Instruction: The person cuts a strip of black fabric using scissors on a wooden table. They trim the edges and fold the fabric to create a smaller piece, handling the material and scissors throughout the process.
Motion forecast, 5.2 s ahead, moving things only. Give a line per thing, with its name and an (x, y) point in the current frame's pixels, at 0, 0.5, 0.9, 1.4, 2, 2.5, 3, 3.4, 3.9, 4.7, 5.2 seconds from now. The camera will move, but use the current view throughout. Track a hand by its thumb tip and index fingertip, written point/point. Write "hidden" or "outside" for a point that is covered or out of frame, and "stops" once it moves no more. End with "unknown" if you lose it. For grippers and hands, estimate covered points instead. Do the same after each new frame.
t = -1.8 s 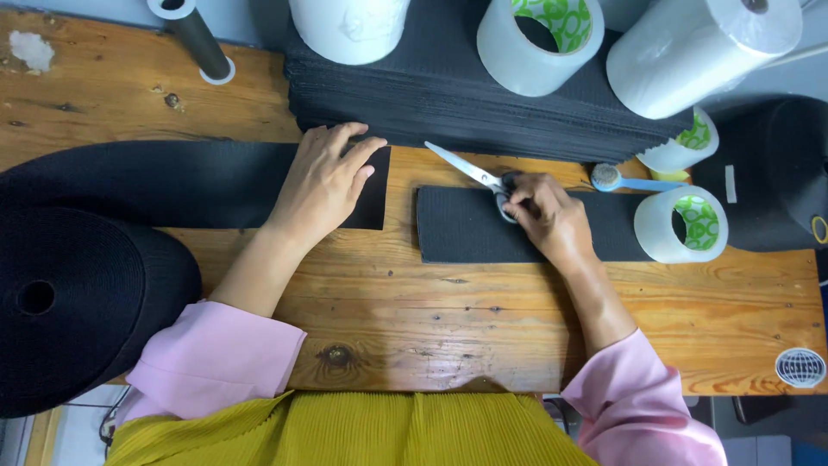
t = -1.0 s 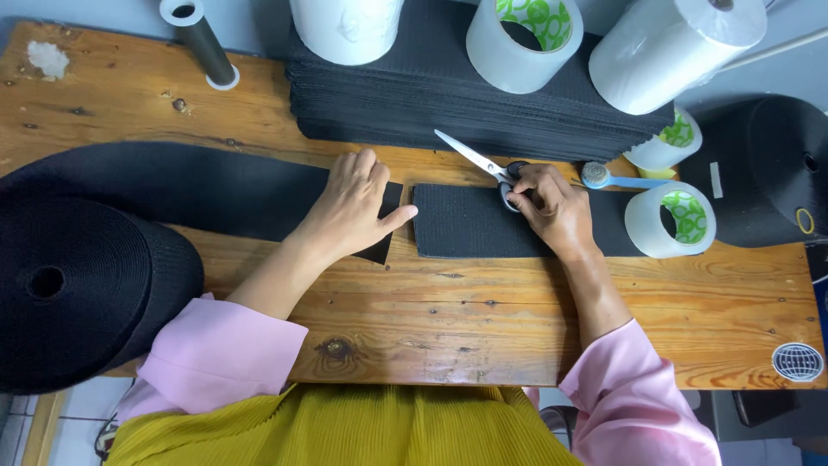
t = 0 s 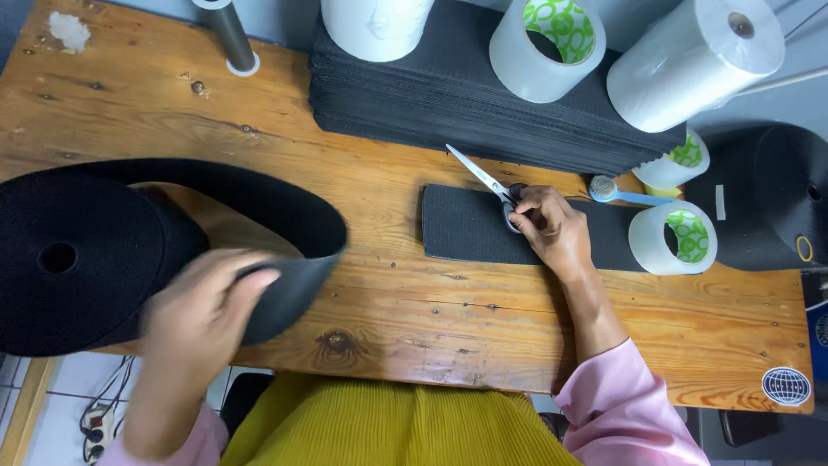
large roll of black fabric: (93, 256) (120, 185) (153, 149) (151, 139) stops
black-handled scissors: (501, 192) (495, 196) (501, 192) (503, 191) (497, 189) (493, 190) (507, 185) (506, 181) (524, 181) (505, 183) (507, 185)
clear tape roll with green core: (673, 238) (673, 238) (673, 238) (673, 238) (673, 238) (673, 238) (656, 240) (626, 238) (628, 239) (628, 239) (612, 243)
black fabric strips with logo: (543, 230) (543, 230) (543, 230) (543, 230) (543, 230) (552, 234) (525, 232) (484, 223) (476, 221) stops
left hand: (263, 275)/(272, 264) (197, 220)/(197, 236) (206, 230)/(193, 230) (124, 219)/(50, 216) (421, 205)/(398, 179) (445, 205)/(424, 198) (413, 206)/(393, 206) (360, 187)/(340, 190) (347, 186)/(336, 187) (366, 207)/(349, 174) (361, 202)/(343, 167)
right hand: (510, 216)/(521, 210) (505, 218)/(515, 213) (513, 216)/(524, 211) (513, 214)/(524, 209) (505, 212)/(519, 209) (502, 215)/(515, 210) (517, 208)/(530, 205) (519, 207)/(529, 199) (535, 207)/(548, 199) (531, 195)/(536, 182) (605, 220)/(600, 198)

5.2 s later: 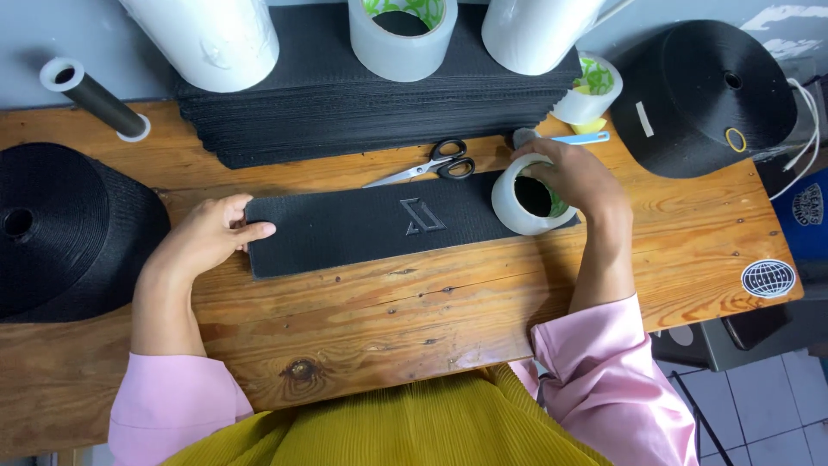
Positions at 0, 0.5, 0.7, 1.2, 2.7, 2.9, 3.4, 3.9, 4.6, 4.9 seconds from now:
clear tape roll with green core: (533, 195) (566, 165) (602, 165) (604, 162) (605, 168) stops
black fabric strips with logo: (410, 217) (415, 234) (413, 233) (414, 234) (401, 213) (402, 211) (407, 211) (403, 207) (362, 202) (359, 209)
left hand: (279, 230)/(257, 201) (282, 231)/(262, 201) (272, 228)/(264, 225) (270, 225)/(246, 227) (240, 229)/(230, 221) (240, 229)/(231, 219) (243, 224)/(230, 220) (244, 226)/(235, 208) (215, 223)/(205, 219) (204, 233)/(201, 223)
right hand: (525, 173)/(516, 154) (577, 135)/(577, 121) (625, 142)/(622, 129) (634, 146)/(631, 137) (434, 214)/(441, 209) (436, 211)/(435, 205) (440, 206)/(438, 202) (433, 201)/(434, 198) (490, 185)/(492, 165) (511, 188)/(517, 175)

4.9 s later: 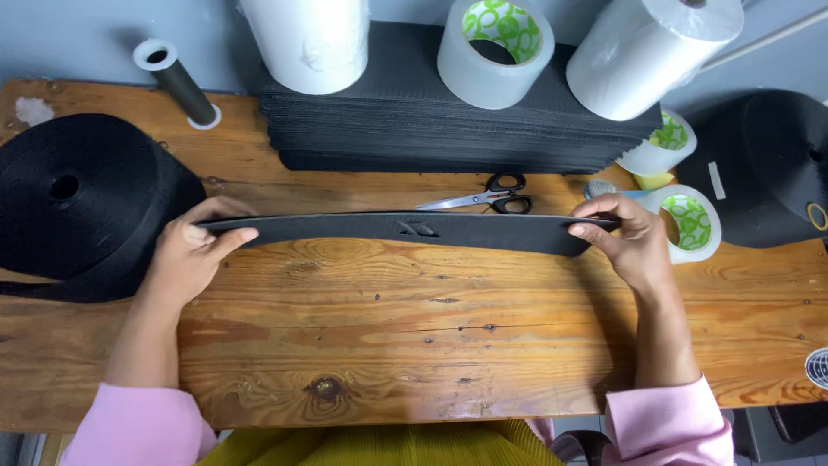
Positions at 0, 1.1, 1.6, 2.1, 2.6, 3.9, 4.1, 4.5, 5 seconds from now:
large roll of black fabric: (88, 203) (113, 171) (144, 137) stops
black fabric strips with logo: (410, 228) (397, 228) (405, 214) (408, 214) (401, 214) (422, 214) (422, 216) (420, 218) (413, 230)
left hand: (252, 229)/(250, 220) (234, 228)/(214, 231) (242, 206)/(237, 215) (246, 223)/(235, 215) (236, 218)/(220, 211) (242, 218)/(243, 225) (243, 218)/(243, 226) (241, 219)/(241, 225) (226, 219)/(235, 219)
right hand: (572, 228)/(581, 216) (560, 232)/(558, 223) (585, 224)/(584, 213) (571, 232)/(566, 211) (568, 232)/(558, 223) (583, 225)/(584, 226) (582, 224)/(584, 227) (582, 224)/(581, 218) (585, 238)/(577, 225)

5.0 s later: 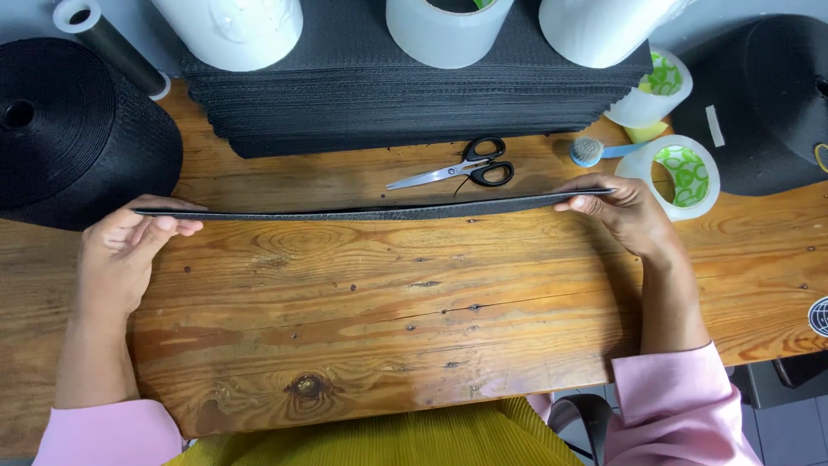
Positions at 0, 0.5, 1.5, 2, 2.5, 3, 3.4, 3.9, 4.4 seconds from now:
black fabric strips with logo: (382, 212) (382, 211) (379, 205) (376, 202) (380, 200) (379, 199) (379, 198) (387, 188) (389, 190)
left hand: (173, 218)/(185, 216) (173, 210)/(183, 220) (169, 209)/(173, 225) (168, 207)/(168, 232) (172, 206)/(174, 230) (171, 204)/(171, 234) (167, 202)/(170, 235) (172, 201)/(161, 205) (171, 203)/(160, 207)
right hand: (572, 205)/(562, 191) (570, 196)/(563, 193) (565, 195)/(559, 196) (569, 192)/(559, 196) (572, 187)/(562, 189) (572, 189)/(561, 187) (572, 189)/(561, 190) (581, 180)/(571, 180) (581, 180)/(572, 178)

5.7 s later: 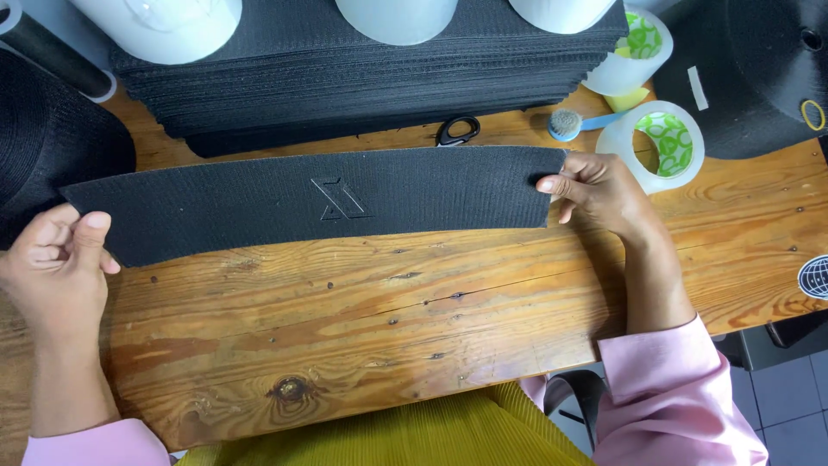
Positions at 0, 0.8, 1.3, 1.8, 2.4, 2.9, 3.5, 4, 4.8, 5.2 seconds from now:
black fabric strips with logo: (334, 195) (341, 225) (365, 213) (366, 214) (367, 213) (366, 213) (359, 214) (301, 251) (290, 255) (284, 259)
left hand: (100, 211)/(91, 223) (120, 251)/(112, 251) (154, 232)/(145, 226) (153, 233)/(150, 227) (155, 232)/(149, 227) (156, 232)/(149, 226) (142, 234)/(136, 227) (89, 271)/(76, 261) (419, 219)/(424, 176) (452, 190)/(435, 196)
right hand: (540, 184)/(565, 199) (532, 191)/(546, 204) (545, 181)/(578, 195) (546, 181)/(577, 196) (545, 180)/(578, 196) (544, 181)/(577, 196) (542, 180)/(573, 196) (486, 217)/(528, 222) (483, 217)/(498, 227) (474, 220)/(480, 227)

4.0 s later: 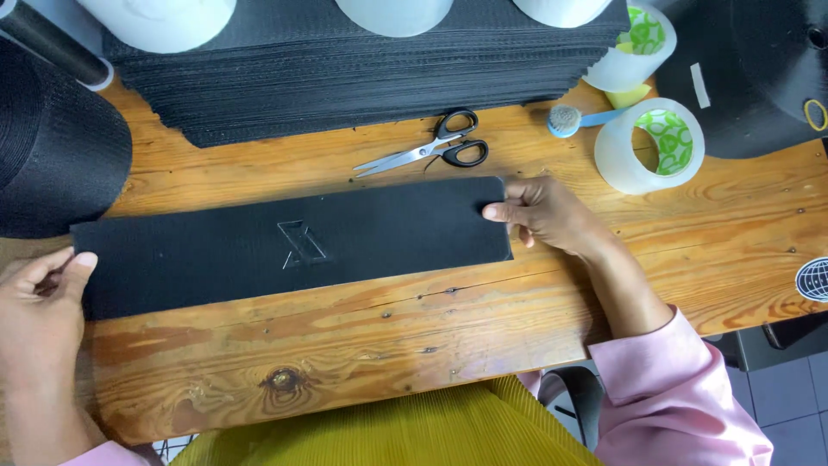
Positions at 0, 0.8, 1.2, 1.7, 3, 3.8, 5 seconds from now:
black-handled scissors: (431, 149) (431, 149) (431, 149) (431, 149) (431, 149) (431, 149) (469, 162)
black fabric strips with logo: (298, 242) (287, 246) (280, 249) (277, 250) (262, 258) stops
left hand: (88, 258)/(75, 248) (414, 211)/(419, 168) (449, 184)/(432, 189) (450, 188)/(417, 204) (444, 199)/(406, 209) (444, 198)/(406, 205) (438, 194)/(396, 201)
right hand: (484, 212)/(525, 217) (481, 211)/(495, 221) (471, 214)/(478, 221) (496, 181)/(477, 193) (463, 210)/(460, 222) (496, 172)/(495, 183) (498, 192)/(507, 167)

